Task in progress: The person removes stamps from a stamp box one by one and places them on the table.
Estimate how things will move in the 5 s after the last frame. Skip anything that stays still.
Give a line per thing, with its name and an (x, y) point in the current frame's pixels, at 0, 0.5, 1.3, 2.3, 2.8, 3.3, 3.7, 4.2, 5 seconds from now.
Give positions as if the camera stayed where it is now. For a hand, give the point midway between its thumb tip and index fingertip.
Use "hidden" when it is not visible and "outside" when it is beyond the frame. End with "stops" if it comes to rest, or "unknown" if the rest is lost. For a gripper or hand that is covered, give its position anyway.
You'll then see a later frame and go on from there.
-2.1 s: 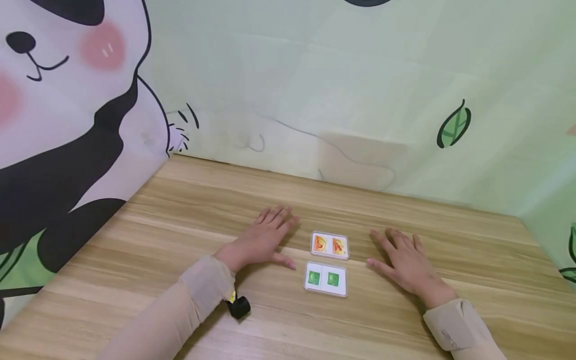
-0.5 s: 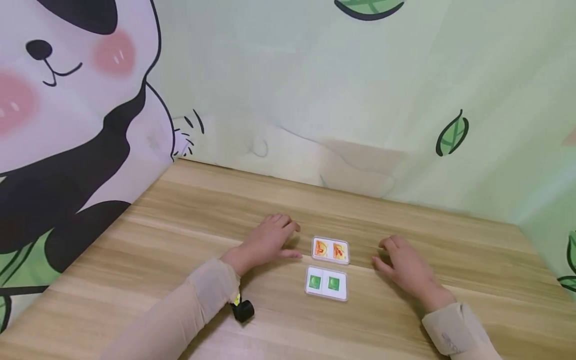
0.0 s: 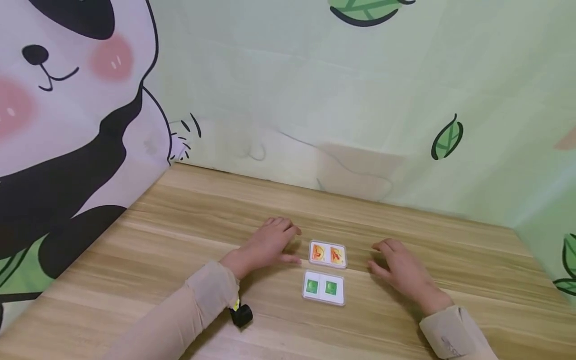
right hand: (362, 250) (358, 251) (348, 250) (335, 243) (329, 243) (327, 246) stops

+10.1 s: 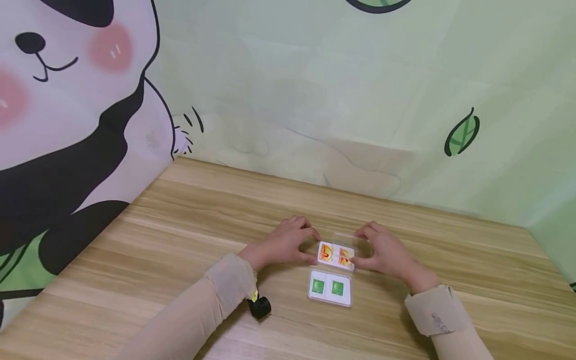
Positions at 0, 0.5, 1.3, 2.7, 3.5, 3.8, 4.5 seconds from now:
clear plastic box lid: (350, 247) (360, 244) (373, 242) (379, 242) stops
right hand: (345, 242) (355, 240) (364, 239) stops

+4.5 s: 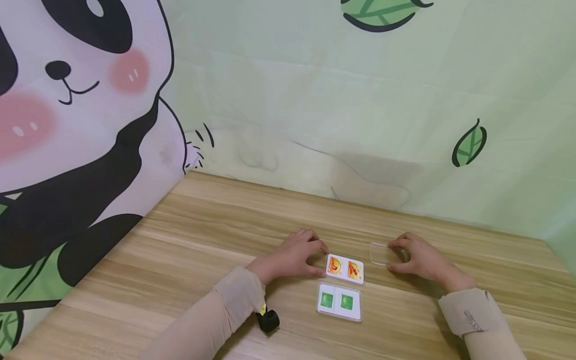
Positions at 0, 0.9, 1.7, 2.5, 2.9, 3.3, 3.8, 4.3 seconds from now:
right hand: (376, 250) (379, 239) (376, 235) (368, 241) (365, 244) (361, 248) (355, 255) (349, 258)

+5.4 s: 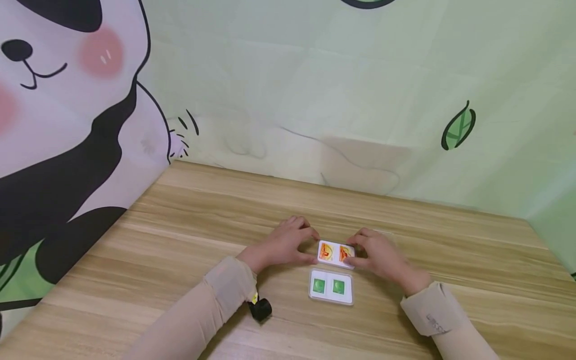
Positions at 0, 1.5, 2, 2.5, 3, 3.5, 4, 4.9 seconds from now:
orange and yellow stamp: (347, 254) (347, 250) (348, 250) (350, 248) (351, 247) (354, 247) (359, 249) (366, 252)
right hand: (338, 248) (339, 245) (339, 245) (340, 243) (341, 242) (343, 242) (347, 244) (355, 247)

